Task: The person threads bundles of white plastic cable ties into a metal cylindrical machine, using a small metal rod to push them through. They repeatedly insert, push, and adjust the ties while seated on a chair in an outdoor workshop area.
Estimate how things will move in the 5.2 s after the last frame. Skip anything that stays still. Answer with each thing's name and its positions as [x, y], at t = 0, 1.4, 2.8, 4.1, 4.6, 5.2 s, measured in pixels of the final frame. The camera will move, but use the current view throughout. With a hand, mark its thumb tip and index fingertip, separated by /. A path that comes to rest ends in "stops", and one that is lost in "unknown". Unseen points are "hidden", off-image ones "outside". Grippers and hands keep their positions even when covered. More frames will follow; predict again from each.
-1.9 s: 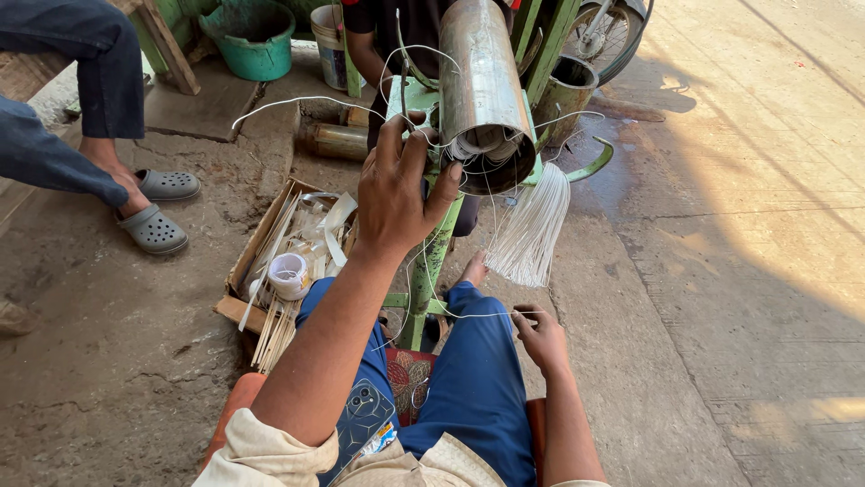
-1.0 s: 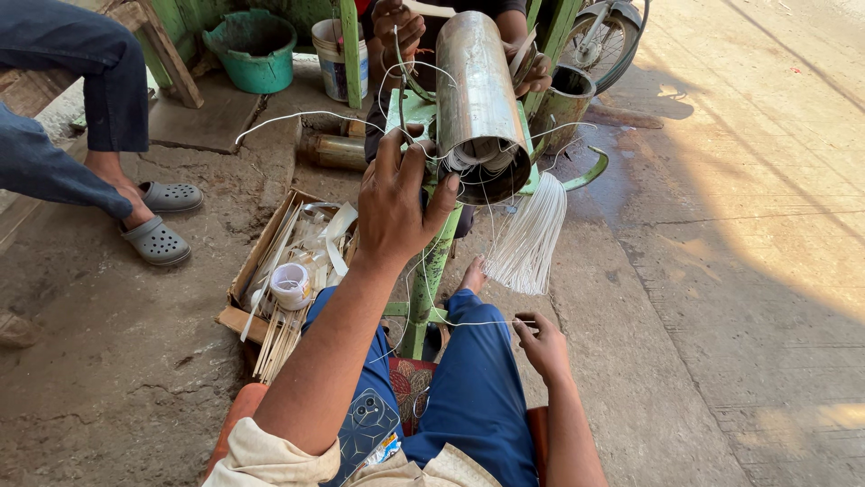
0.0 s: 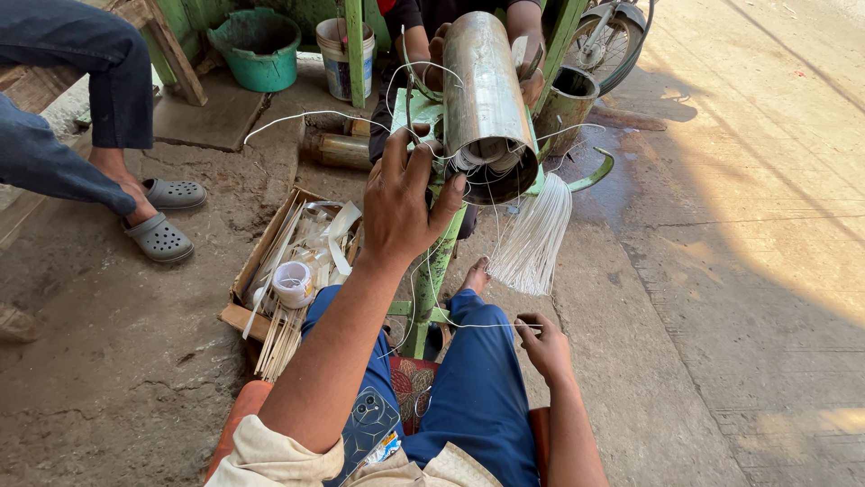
smartphone in blue patterned case: [366, 426] [366, 426] [366, 426] hidden [350, 386] [312, 398]
left hand: [460, 176]/[432, 149] [463, 178]/[431, 151] [465, 180]/[439, 156] [429, 388]/[426, 370] [327, 390]/[328, 371] [300, 445]/[297, 408]
right hand: [518, 322]/[521, 318] [517, 322]/[520, 317] [555, 191]/[561, 179] [568, 201]/[563, 191] [560, 207]/[568, 181] [554, 214]/[560, 193]

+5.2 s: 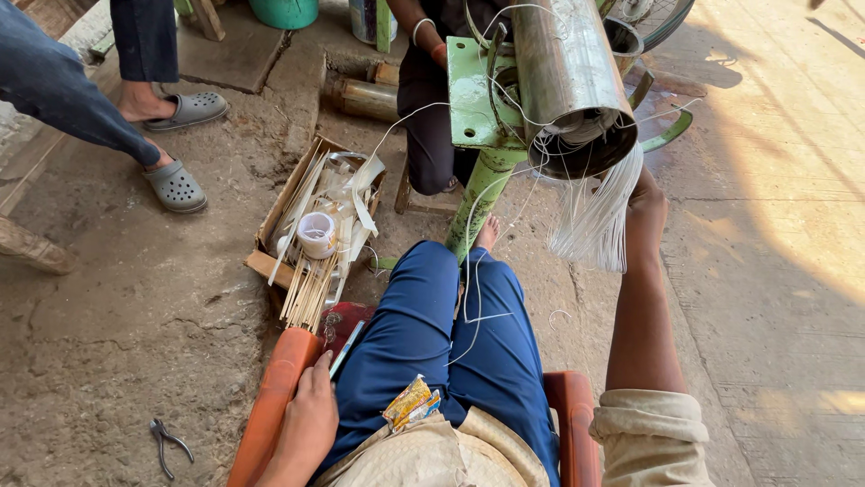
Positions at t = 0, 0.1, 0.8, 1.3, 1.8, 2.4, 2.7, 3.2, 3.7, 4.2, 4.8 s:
coil of white wire: [600, 214] [599, 213] [608, 207] [699, 140] [642, 326] [562, 389] [554, 383] [524, 366] [529, 368] [518, 339] [559, 352]
left hand: [329, 391]/[326, 356] [324, 394]/[329, 352] [357, 324]/[359, 321] [345, 323]/[347, 321] [512, 474]/[523, 453] [442, 319]/[521, 378] [465, 324]/[498, 382] [452, 277]/[481, 353] [457, 271]/[465, 341] [463, 296]/[462, 352] [506, 310]/[522, 356]
right hand: [602, 185]/[612, 163] [605, 185]/[614, 162] [621, 157]/[621, 151] [713, 83]/[705, 74] [752, 354]/[726, 345] [633, 426]/[588, 402] [542, 457]/[546, 408] [512, 385]/[527, 376] unknown

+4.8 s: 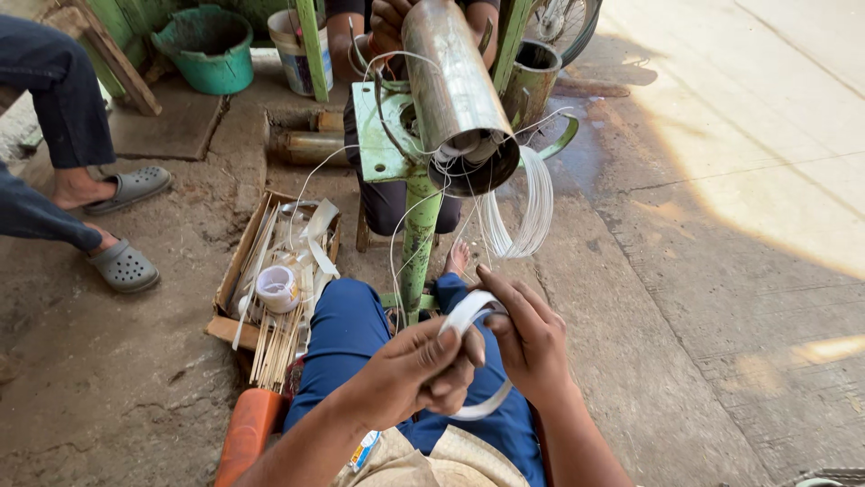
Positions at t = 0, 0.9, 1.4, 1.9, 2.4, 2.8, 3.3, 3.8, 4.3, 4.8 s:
coil of white wire: [476, 352] [480, 343] [464, 322] [480, 323] [459, 327] [455, 292] [454, 299] [464, 263] [474, 253] [483, 240]
left hand: [439, 324]/[464, 365] [438, 320]/[473, 260] [431, 294]/[464, 254] [446, 305]/[473, 256] [450, 306]/[481, 269] [433, 250]/[471, 223] [419, 251]/[455, 251] [439, 223]/[467, 217] [437, 190]/[492, 187] [479, 198]/[510, 176]
right hand: [488, 306]/[485, 271] [489, 380]/[536, 296] [497, 367]/[509, 313] [467, 377]/[476, 356] [491, 361]/[491, 337] [497, 274]/[505, 238] [490, 263]/[495, 251] [457, 332]/[495, 237] [488, 293]/[498, 246] [480, 293]/[518, 236]

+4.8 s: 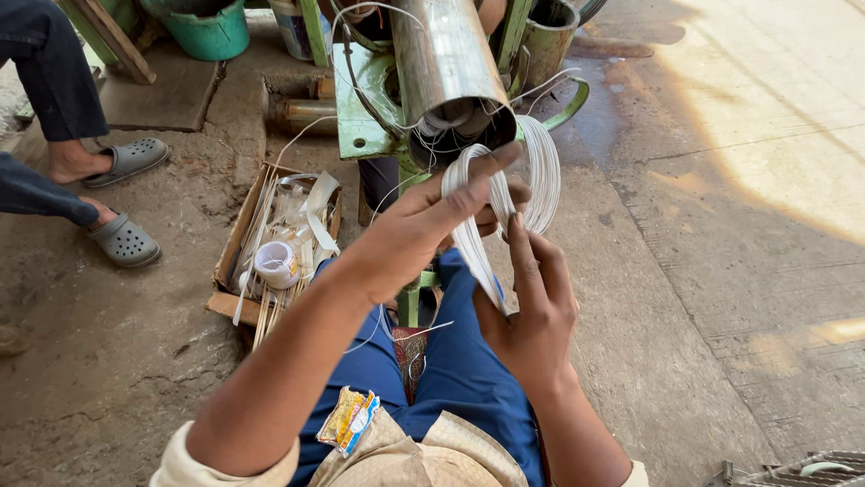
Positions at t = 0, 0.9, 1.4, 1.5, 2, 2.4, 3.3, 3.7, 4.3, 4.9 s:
coil of white wire: [478, 223] [473, 240] [479, 233] [484, 234] [471, 232] [472, 232] [495, 223] [472, 219] [469, 243] [472, 243]
left hand: [472, 177]/[511, 149] [451, 167]/[501, 152] [467, 157]/[508, 149] [480, 167]/[519, 148] [473, 161]/[514, 146] [462, 158]/[509, 174] [446, 248]/[449, 202] [429, 230]/[431, 191] [425, 182]/[443, 136] [429, 178]/[420, 164]
right hand: [476, 280]/[519, 218] [497, 254]/[515, 217] [509, 236]/[508, 198] [513, 236]/[514, 192] [503, 232]/[507, 184] [504, 236]/[507, 183] [528, 209]/[530, 171] [511, 201]/[507, 163] [477, 155]/[486, 139] [500, 149]/[501, 154]

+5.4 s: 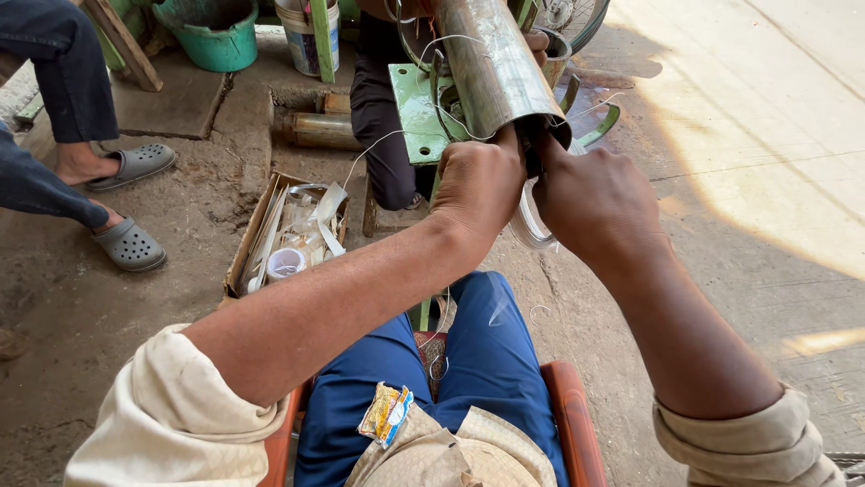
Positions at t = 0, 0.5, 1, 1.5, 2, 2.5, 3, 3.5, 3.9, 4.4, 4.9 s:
coil of white wire: [531, 227] [520, 222] [493, 236] [470, 210] [505, 207] [506, 200] [523, 208] [513, 190] [521, 191] [507, 194] [524, 188]
left hand: [490, 169]/[479, 169] [475, 187]/[468, 171] [463, 194]/[462, 157] [445, 167]/[438, 161] [467, 167]/[476, 142] [469, 164]/[472, 133] [482, 185]/[470, 177] [470, 165]/[467, 149] [482, 183]/[472, 159] [460, 178]/[453, 163] [477, 181]/[467, 165]
right hand: [549, 171]/[549, 155] [530, 164]/[537, 169] [517, 172]/[517, 169] [506, 163]/[505, 160] [509, 157]/[507, 137] [518, 152]/[523, 142] [541, 179]/[522, 129] [533, 156]/[532, 155] [544, 199]/[525, 161] [539, 167]/[541, 151] [537, 192]/[528, 144]

